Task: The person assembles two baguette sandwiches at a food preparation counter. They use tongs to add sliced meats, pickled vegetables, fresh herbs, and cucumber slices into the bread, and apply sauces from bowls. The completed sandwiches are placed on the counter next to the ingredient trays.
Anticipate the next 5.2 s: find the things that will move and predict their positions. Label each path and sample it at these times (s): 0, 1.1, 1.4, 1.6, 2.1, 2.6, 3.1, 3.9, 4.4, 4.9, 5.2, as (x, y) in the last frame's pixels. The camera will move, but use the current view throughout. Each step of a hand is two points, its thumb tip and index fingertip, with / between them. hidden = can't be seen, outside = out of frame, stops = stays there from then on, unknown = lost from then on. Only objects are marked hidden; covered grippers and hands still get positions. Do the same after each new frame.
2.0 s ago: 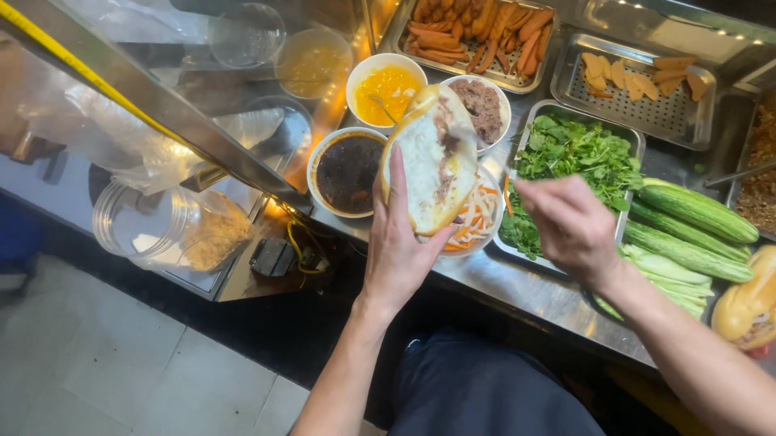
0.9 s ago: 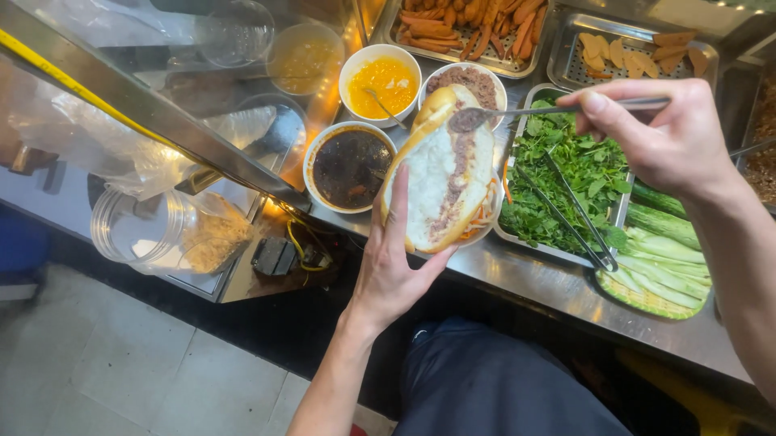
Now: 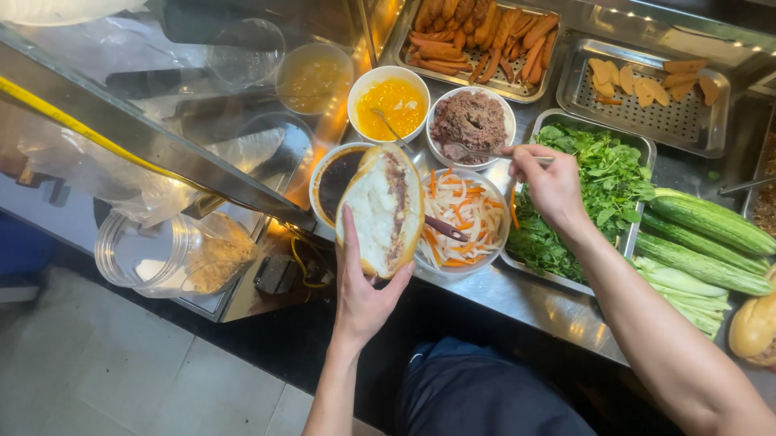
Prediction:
split baguette: (382, 212) (410, 195) (604, 217) outside outside outside outside outside outside (636, 237) (558, 268)
metal pâté spoon: (497, 155) hidden hidden hidden (504, 184) (504, 184) (504, 184) (504, 184) (504, 184) hidden hidden
left hand: (412, 268)/(343, 203) (419, 253)/(365, 198) (591, 280)/(554, 196) (765, 338)/(737, 236) outside outside outside outside outside (657, 303)/(585, 248) (594, 320)/(513, 272)
right hand: (516, 156)/(504, 154) (496, 187)/(506, 156) outside outside outside outside outside outside outside outside (611, 282)/(624, 251)

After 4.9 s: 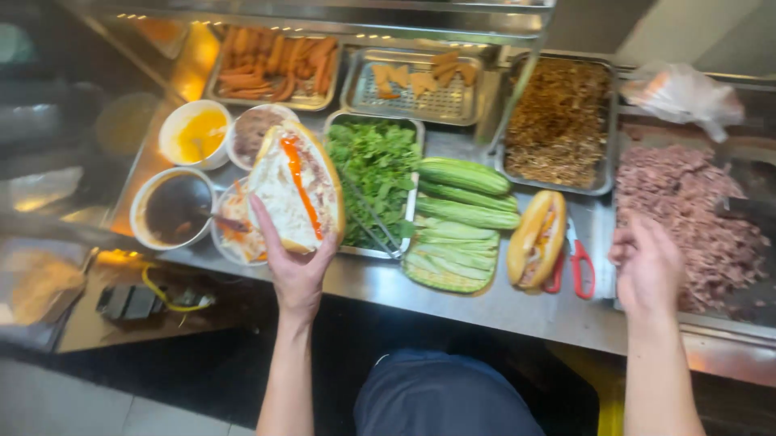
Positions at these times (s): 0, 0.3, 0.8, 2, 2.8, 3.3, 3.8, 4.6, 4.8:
split baguette: (297, 185) (269, 226) (250, 236) (317, 209) (302, 219) (305, 204) (324, 202) (331, 207) (333, 210)
metal tongs: (373, 222) (363, 217) (390, 211) (375, 209) (392, 202) (390, 206) (373, 232) (477, 266) (483, 266)
bunch of green herbs: hidden hidden hidden (300, 194) (301, 202) (306, 188) (324, 187) (332, 193) (334, 195)
bunch of green herbs: hidden hidden hidden hidden hidden (328, 199) (325, 225) (338, 226) (341, 230)
left hand: (335, 236)/(255, 201) (315, 264)/(228, 236) (296, 275)/(217, 247) (353, 241)/(283, 214) (334, 246)/(269, 220) (342, 236)/(274, 210) (354, 236)/(291, 204) (349, 241)/(299, 207) (364, 248)/(303, 209)
right hand: (627, 222)/(623, 220) (382, 238)/(391, 211) (404, 237)/(409, 211) (397, 243)/(398, 200) (407, 228)/(406, 204) (412, 235)/(413, 209) (395, 258)/(395, 226) (495, 282)/(492, 256) (506, 282)/(501, 259)

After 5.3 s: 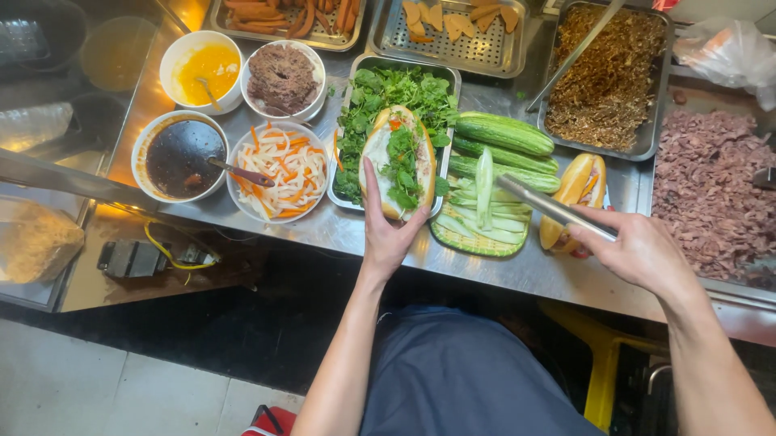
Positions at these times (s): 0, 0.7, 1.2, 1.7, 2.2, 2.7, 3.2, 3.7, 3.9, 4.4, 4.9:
split baguette: (399, 162) (417, 126) (406, 120) (370, 128) (332, 119) (368, 99) (380, 67) (359, 69) (357, 67) (362, 59) (346, 64)
metal tongs: (555, 208) (566, 179) (538, 162) (430, 180) (498, 86) (482, 32) (443, 63) (500, 34) (503, 30) (425, 77) (459, 29)
bunch of green herbs: (401, 145) (422, 106) (413, 101) (367, 109) (325, 99) (363, 77) (375, 52) (355, 59) (353, 55) hidden hidden
bunch of green herbs: (405, 187) (422, 152) (412, 147) (366, 155) (332, 150) (375, 133) (378, 98) (357, 100) (356, 99) hidden hidden
cucumber slice: (485, 179) (500, 135) (456, 117) (377, 127) (337, 120) (375, 97) (385, 78) (364, 83) (362, 80) (366, 88) (352, 91)
thin cucumber slice: (484, 208) (494, 189) (488, 180) stops
pork roll slice: hidden hidden hidden hidden hidden hidden (385, 27) (364, 36) (362, 35) (366, 26) (346, 26)
pork roll slice: hidden hidden hidden hidden hidden hidden hidden hidden hidden (365, 56) (348, 58)
left hand: (427, 207)/(363, 160) (443, 169)/(380, 120) (431, 174)/(368, 111) (399, 178)/(327, 124) (362, 161)/(289, 121) (401, 138)/(328, 94) (406, 106)/(344, 59) (385, 106)/(324, 60) (383, 106)/(321, 60) (389, 95)/(329, 54) (376, 102)/(309, 59)
right hand: (572, 228)/(569, 207) (585, 202)/(580, 185) (568, 203)/(560, 170) (448, 219)/(454, 182) (504, 114)/(524, 95) (494, 51)/(498, 44) (459, 85)/(464, 73) (497, 52)/(513, 48) (501, 53)/(511, 46) (445, 92)/(449, 71) (463, 55)/(478, 46)

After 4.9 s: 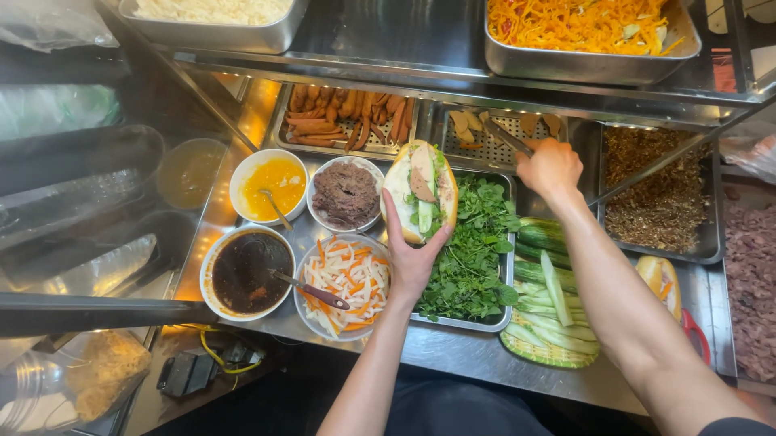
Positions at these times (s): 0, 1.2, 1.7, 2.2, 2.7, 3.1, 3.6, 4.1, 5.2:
split baguette: (420, 191) (297, 206) (286, 202) (286, 212) (257, 258) (528, 261) (656, 332) outside outside
metal tongs: (509, 138) (397, 151) (389, 153) (354, 219) (417, 264) (579, 200) (726, 328) outside outside
pork roll slice: (421, 159) (280, 175) (273, 172) (275, 180) (242, 224) (547, 223) (685, 302) outside outside
pork roll slice: (422, 185) (290, 199) (282, 195) (273, 223) (264, 253) (535, 265) (660, 333) outside hidden
pork roll slice: hidden (310, 224) (300, 219) (310, 233) (279, 279) (522, 294) (635, 357) (762, 374) outside
sausage strip: hidden hidden (329, 139) (274, 224) (252, 266) (516, 264) (637, 329) (763, 344) outside
left hand: (451, 227)/(382, 186) (347, 240)/(255, 225) (333, 237)/(251, 213) (336, 250)/(249, 229) (312, 295)/(220, 277) (540, 355)/(481, 240) (640, 303)/(658, 309) (765, 319)/(762, 322) outside
right hand: (515, 162)/(528, 151) (402, 170)/(409, 155) (405, 174)/(407, 156) (379, 251)/(376, 212) (439, 284)/(438, 258) (565, 262)/(549, 243) (715, 367)/(723, 354) outside outside

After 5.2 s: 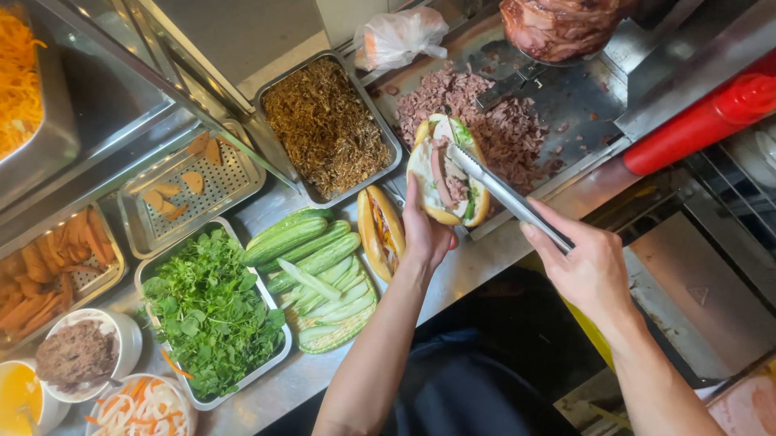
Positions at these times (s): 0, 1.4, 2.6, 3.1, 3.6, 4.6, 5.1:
split baguette: (449, 170) (430, 167) (80, 383) (65, 354) (95, 329) (114, 331) (115, 345)
metal tongs: (509, 197) (511, 198) outside outside outside (193, 319) (151, 313)
pork roll slice: (444, 131) (418, 128) hidden hidden hidden hidden hidden
sausage strip: (440, 177) (423, 175) (75, 393) (61, 367) (91, 338) (92, 333) (92, 346)
portion of chopped meat: (456, 177) (435, 173) (84, 380) (72, 351) (102, 327) (143, 347) (136, 352)
pinch of orange shreds: hidden hidden hidden outside outside (96, 354) (125, 329)
left hand: (407, 166)/(438, 158) (392, 179)/(418, 155) (28, 417)/(72, 350) (17, 386)/(57, 322) (39, 364)/(69, 300) (113, 358)/(108, 312) (105, 375)/(105, 321)
right hand: (530, 230)/(534, 200) (535, 232)/(534, 196) outside outside/(8, 94) (8, 198)/outside (214, 333)/(206, 299) (180, 335)/(164, 291)

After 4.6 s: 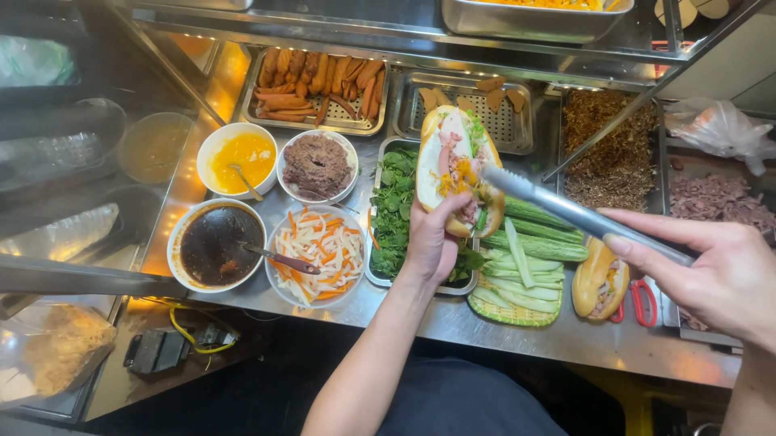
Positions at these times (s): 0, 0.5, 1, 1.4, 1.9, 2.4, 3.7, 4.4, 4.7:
split baguette: (460, 172) (466, 183) (471, 180) (477, 177) (476, 171) (455, 170) (216, 285) (214, 311) (219, 307)
metal tongs: (582, 216) (564, 186) outside outside outside (573, 187) (381, 268) (323, 256) (341, 259)
sausage strip: (444, 160) (448, 170) (452, 168) (458, 161) (456, 157) (439, 160) (187, 294) (189, 319) (195, 316)
portion of chopped meat: (467, 200) (475, 200) (474, 193) (483, 194) (479, 190) (462, 197) (227, 288) (227, 314) (232, 309)
pinch of orange shreds: (462, 179) (458, 176) (462, 167) (467, 162) (467, 166) (450, 180) (235, 291) (236, 312) (241, 311)
pinch of orange shreds: hidden hidden hidden outside outside (455, 148) (172, 268) (175, 295) (181, 291)
left hand: (465, 191)/(448, 154) (465, 200)/(451, 159) (468, 195)/(454, 153) (470, 192)/(460, 150) (455, 175)/(461, 139) (430, 175)/(445, 143) (223, 325)/(195, 281) (221, 354)/(197, 302) (227, 348)/(205, 300)
right hand: (618, 241)/(609, 210) (591, 221)/(591, 179) (697, 15)/outside outside (741, 7)/outside (612, 218)/(601, 184) (411, 283)/(401, 252) (353, 269)/(342, 246) (371, 273)/(355, 254)

